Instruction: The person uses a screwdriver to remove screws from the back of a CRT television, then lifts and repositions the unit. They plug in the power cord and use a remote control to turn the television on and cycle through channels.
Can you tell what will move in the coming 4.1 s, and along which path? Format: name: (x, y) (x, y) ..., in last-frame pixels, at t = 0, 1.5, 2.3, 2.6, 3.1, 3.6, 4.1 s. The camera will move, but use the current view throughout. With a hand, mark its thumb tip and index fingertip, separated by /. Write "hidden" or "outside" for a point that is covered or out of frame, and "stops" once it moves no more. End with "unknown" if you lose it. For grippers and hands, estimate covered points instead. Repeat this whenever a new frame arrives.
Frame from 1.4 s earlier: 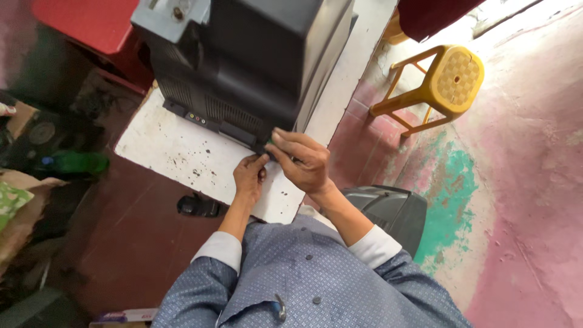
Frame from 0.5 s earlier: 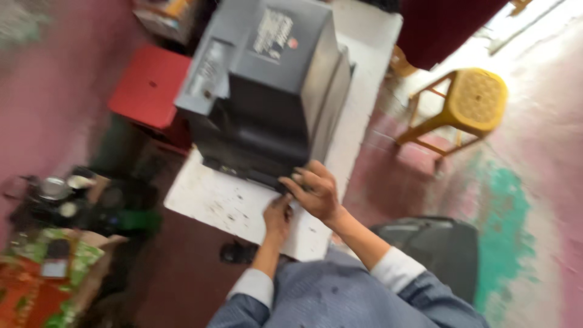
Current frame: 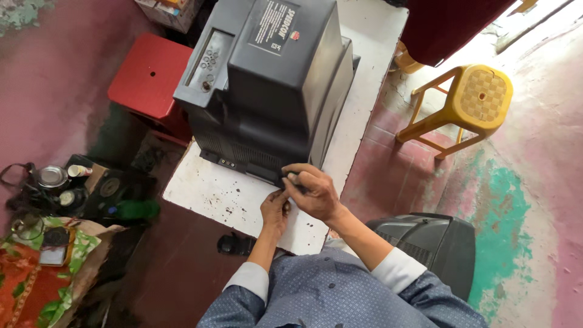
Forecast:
green-handled screwdriver: (293, 181) (291, 179) (301, 179) (320, 184) hidden hidden hidden
right hand: (283, 182)/(298, 184) (282, 180)/(302, 183) (292, 178)/(302, 176) (304, 182)/(311, 177) (309, 188)/(309, 172) (300, 175)/(306, 167) (314, 170)/(318, 162)

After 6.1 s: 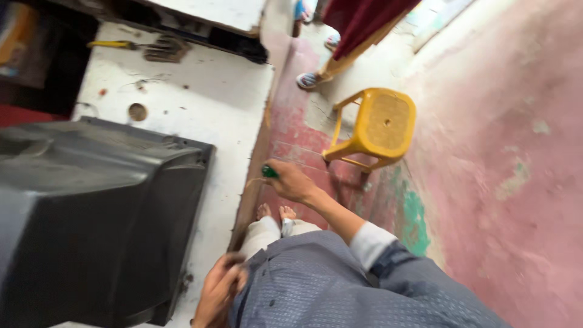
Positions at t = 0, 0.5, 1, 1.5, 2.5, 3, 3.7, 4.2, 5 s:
green-handled screwdriver: (269, 171) (262, 163) (251, 131) (256, 102) (231, 102) (213, 111) (196, 117) (181, 120) (185, 112)
left hand: (236, 271)/(242, 263) (235, 182)/(237, 180) (217, 156)/(220, 153) (225, 139)/(227, 137) (218, 138)/(223, 135) (233, 148)/(233, 146) (232, 143)/(226, 150) (224, 147)/(220, 156) (218, 156)/(217, 154)
right hand: (267, 180)/(266, 170) (268, 161)/(277, 147) (256, 127)/(267, 112) (261, 94)/(271, 84) (239, 102)/(239, 84) (217, 117)/(209, 97) (204, 127)/(183, 105) (188, 121)/(168, 106) (182, 125)/(195, 113)

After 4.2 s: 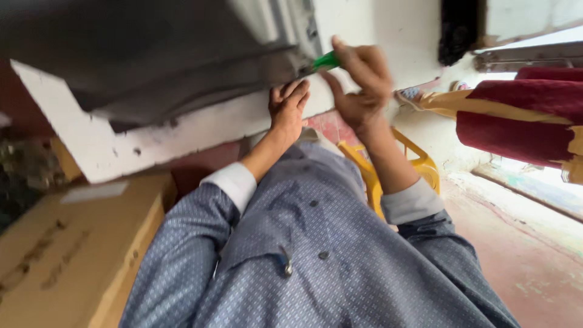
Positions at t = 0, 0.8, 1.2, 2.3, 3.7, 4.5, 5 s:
green-handled screwdriver: (325, 62) (338, 55) (343, 65) (338, 61) (341, 54) stops
left hand: (304, 85)/(290, 82) (289, 82)/(290, 76) (289, 82)/(289, 76) (306, 79)/(303, 73) stops
right hand: (327, 68)/(336, 41) (318, 61)/(340, 68) (319, 69)/(340, 69) (331, 57)/(359, 65) (333, 51)/(365, 57) (336, 64)/(359, 65) (336, 63)/(363, 63)

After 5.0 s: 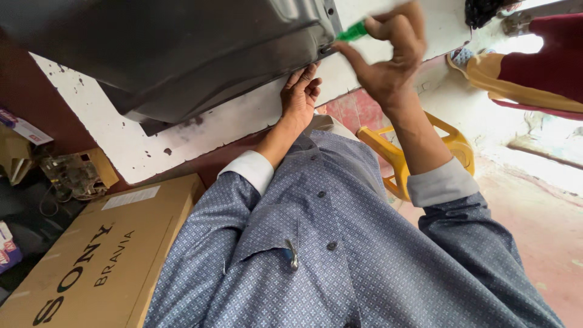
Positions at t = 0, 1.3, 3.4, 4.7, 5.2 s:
dark grey CRT television: (173, 50) (173, 50) outside outside outside
green-handled screwdriver: (352, 33) (419, 20) outside stops
left hand: (313, 66)/(312, 60) (160, 140)/(159, 142) outside outside outside
right hand: (344, 43)/(373, 40) (434, 34)/(443, 36) unknown

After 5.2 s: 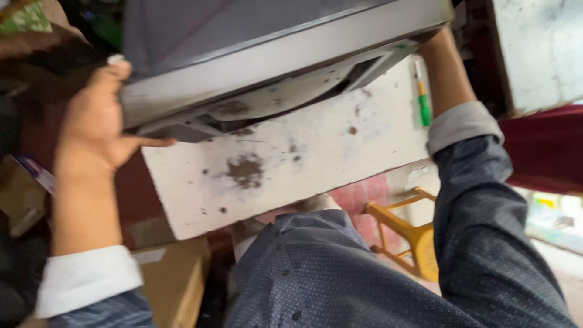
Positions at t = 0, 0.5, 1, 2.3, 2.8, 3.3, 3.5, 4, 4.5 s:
dark grey CRT television: (278, 55) (274, 82) (204, 69) (207, 55) (219, 46) stops
black power cord: hidden hidden hidden outside outside (301, 53) (307, 67) (267, 3) (304, 27)
left hand: (117, 65)/(135, 64) (159, 66)/(183, 65) (210, 68)/(213, 47) outside outside outside outside outside outside
right hand: outside (249, 73)/(256, 63) (108, 82)/(120, 75) outside outside unknown

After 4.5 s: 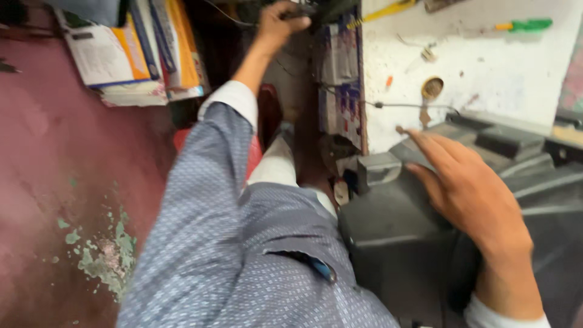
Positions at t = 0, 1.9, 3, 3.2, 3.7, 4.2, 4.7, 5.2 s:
black power cord: (360, 100) (322, 94) (322, 94) (322, 94) (322, 94) (322, 94) hidden hidden
black AV cable with RCA plugs: hidden hidden (195, 148) (198, 123) (215, 138) (217, 163) (245, 149) (262, 192)
right hand: (413, 171)/(414, 130) (431, 149)/(437, 134) (239, 219)/(252, 183) (244, 203)/(277, 174) (264, 148)/(261, 142) (233, 214)/(212, 211) (270, 178)/(262, 170) (302, 177)/(295, 181)

